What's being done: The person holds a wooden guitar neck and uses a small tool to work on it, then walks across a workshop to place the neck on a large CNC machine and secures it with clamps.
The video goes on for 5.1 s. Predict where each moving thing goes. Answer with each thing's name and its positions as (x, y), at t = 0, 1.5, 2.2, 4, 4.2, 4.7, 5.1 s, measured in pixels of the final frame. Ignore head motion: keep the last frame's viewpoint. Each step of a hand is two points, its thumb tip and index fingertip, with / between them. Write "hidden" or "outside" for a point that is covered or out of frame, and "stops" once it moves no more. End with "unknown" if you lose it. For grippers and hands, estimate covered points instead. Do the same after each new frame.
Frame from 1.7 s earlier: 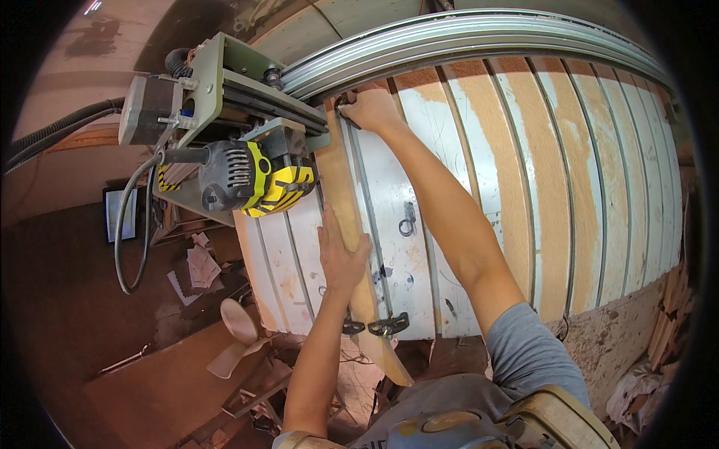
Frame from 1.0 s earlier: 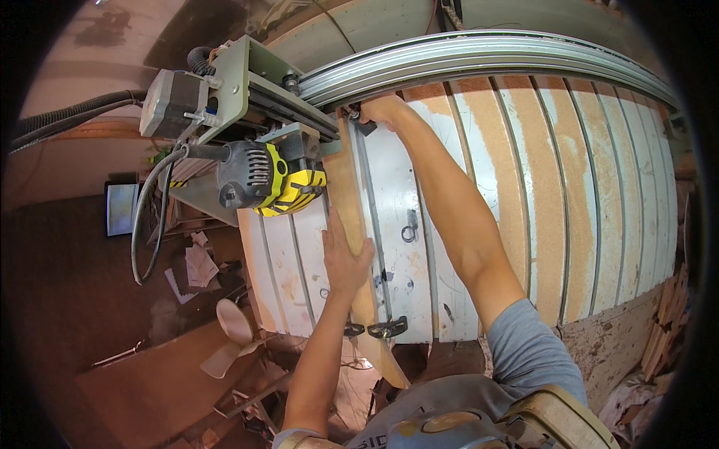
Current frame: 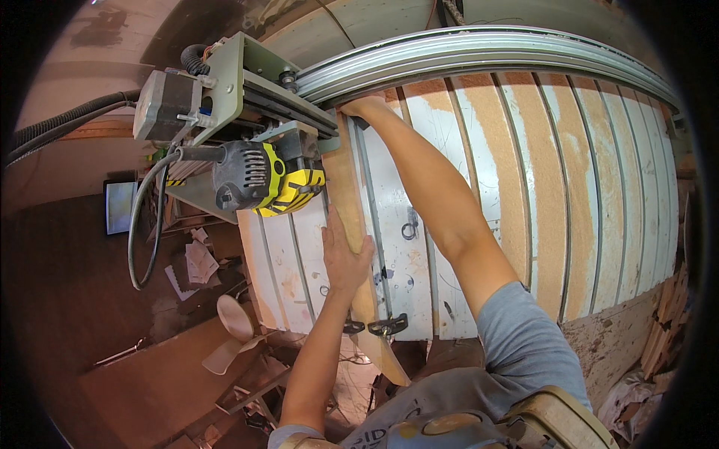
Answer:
right hand: (330, 98)/(334, 82) (344, 120)/(350, 109) (350, 114)/(353, 108) (338, 115)/(347, 109) (341, 119)/(349, 113) (362, 122)/(341, 110) (362, 128)/(355, 114)

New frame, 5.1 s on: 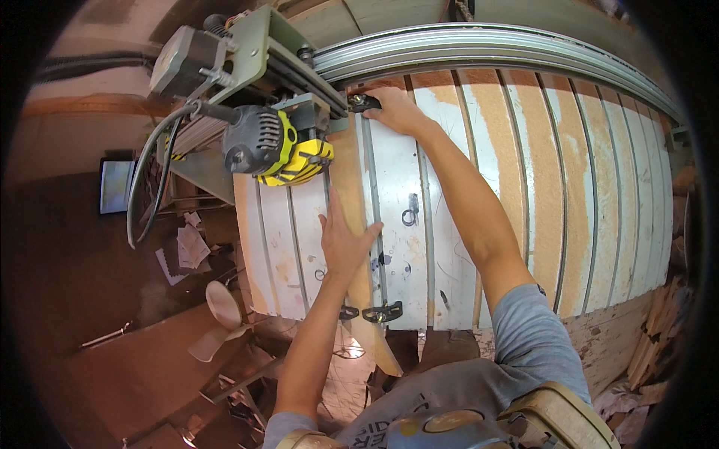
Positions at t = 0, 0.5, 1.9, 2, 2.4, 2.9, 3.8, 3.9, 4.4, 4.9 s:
black metal hold-down clamp: (363, 103) (365, 97) (368, 84) (373, 82) (364, 95) (364, 100) (367, 107) (367, 107) hidden hidden
left hand: (376, 227)/(329, 191) (375, 224)/(332, 191) (378, 220)/(334, 185) (379, 220)/(336, 184) (377, 222)/(334, 186) (376, 222)/(331, 188) (376, 220)/(332, 187) (378, 217)/(334, 185) (339, 218)/(343, 198) (322, 146)/(311, 129)
right hand: (368, 116)/(362, 102) (357, 103)/(361, 94) (367, 86)/(378, 86) (366, 86)/(380, 84) (361, 96)/(372, 91) (362, 102)/(367, 90) (398, 132)/(409, 120) (406, 172)/(415, 162) (408, 320)/(417, 317) (378, 339)/(400, 323)

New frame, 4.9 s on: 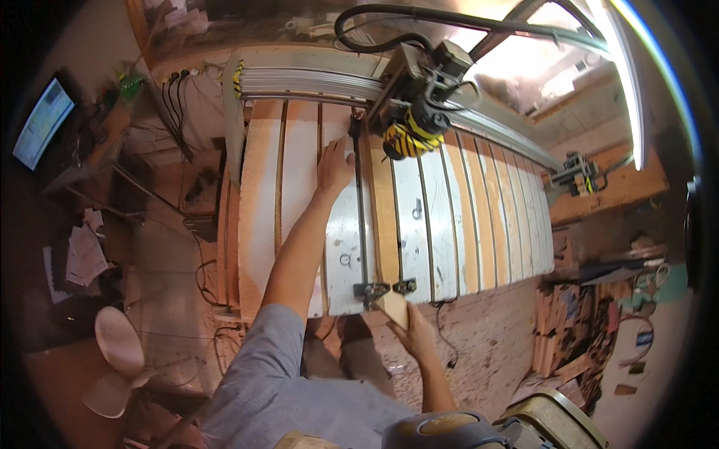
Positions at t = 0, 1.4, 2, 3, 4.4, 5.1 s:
left hand: (352, 152)/(345, 137) (365, 129)/(364, 122) (354, 130)/(355, 123) (365, 134)/(361, 127) (364, 131)/(359, 113) (365, 123)/(358, 110)

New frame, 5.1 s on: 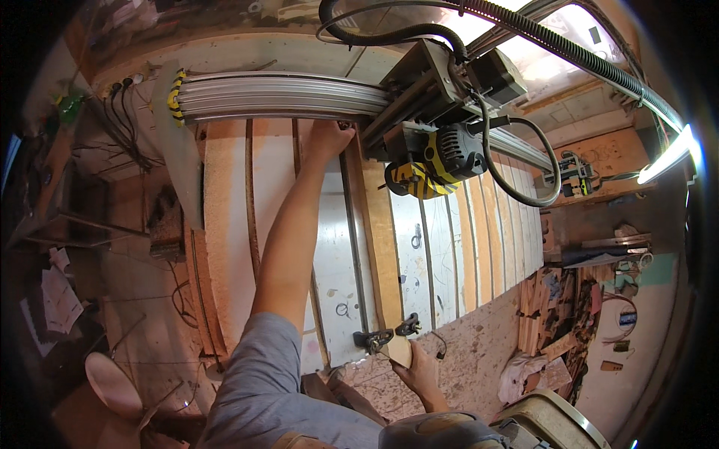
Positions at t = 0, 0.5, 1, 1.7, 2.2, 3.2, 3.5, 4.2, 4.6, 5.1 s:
left hand: (350, 129)/(341, 112) (346, 121)/(337, 111) (350, 120)/(337, 109) (354, 126)/(341, 106) (355, 133)/(341, 109) (351, 121)/(339, 125) (354, 125)/(341, 118) (355, 125)/(347, 120) (357, 125)/(350, 120) (349, 144)/(348, 121)

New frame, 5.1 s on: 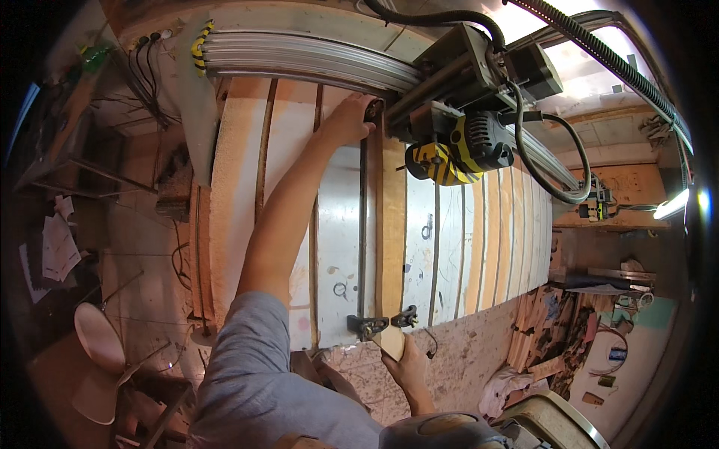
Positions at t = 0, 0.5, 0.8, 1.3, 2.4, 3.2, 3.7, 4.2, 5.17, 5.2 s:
black metal hold-down clamp: (373, 111) (374, 114) (371, 113) (367, 111) (364, 106) (365, 99) (357, 101) (365, 101) (359, 98) (359, 97)
left hand: (374, 123)/(375, 99) (358, 121)/(377, 103) (358, 119)/(376, 106) (373, 113)/(374, 103) (364, 109)/(371, 103) (375, 106)/(368, 97) (367, 104)/(367, 96) (365, 96)/(358, 95) (372, 102)/(365, 94) (370, 102)/(365, 93)

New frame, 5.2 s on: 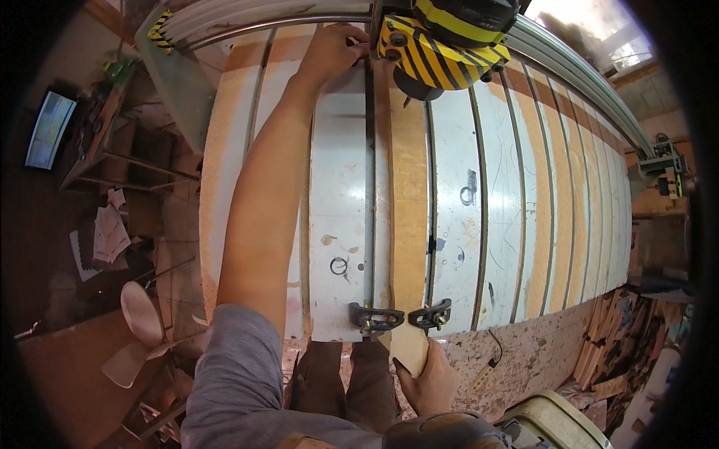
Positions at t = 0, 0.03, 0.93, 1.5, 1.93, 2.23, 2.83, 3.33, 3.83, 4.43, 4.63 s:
black metal hold-down clamp: (356, 44) (356, 43) (364, 55) (369, 57) (368, 53) (362, 43) (367, 43) (364, 56) stops
left hand: (372, 45)/(365, 39) (370, 45)/(363, 38) (370, 65)/(363, 37) (361, 66)/(367, 38) (360, 67)/(368, 39) (368, 56)/(367, 28) (366, 43)/(353, 46) (373, 67)/(365, 39) (361, 65)/(367, 37) (365, 43)/(354, 45) (362, 34)/(353, 45)

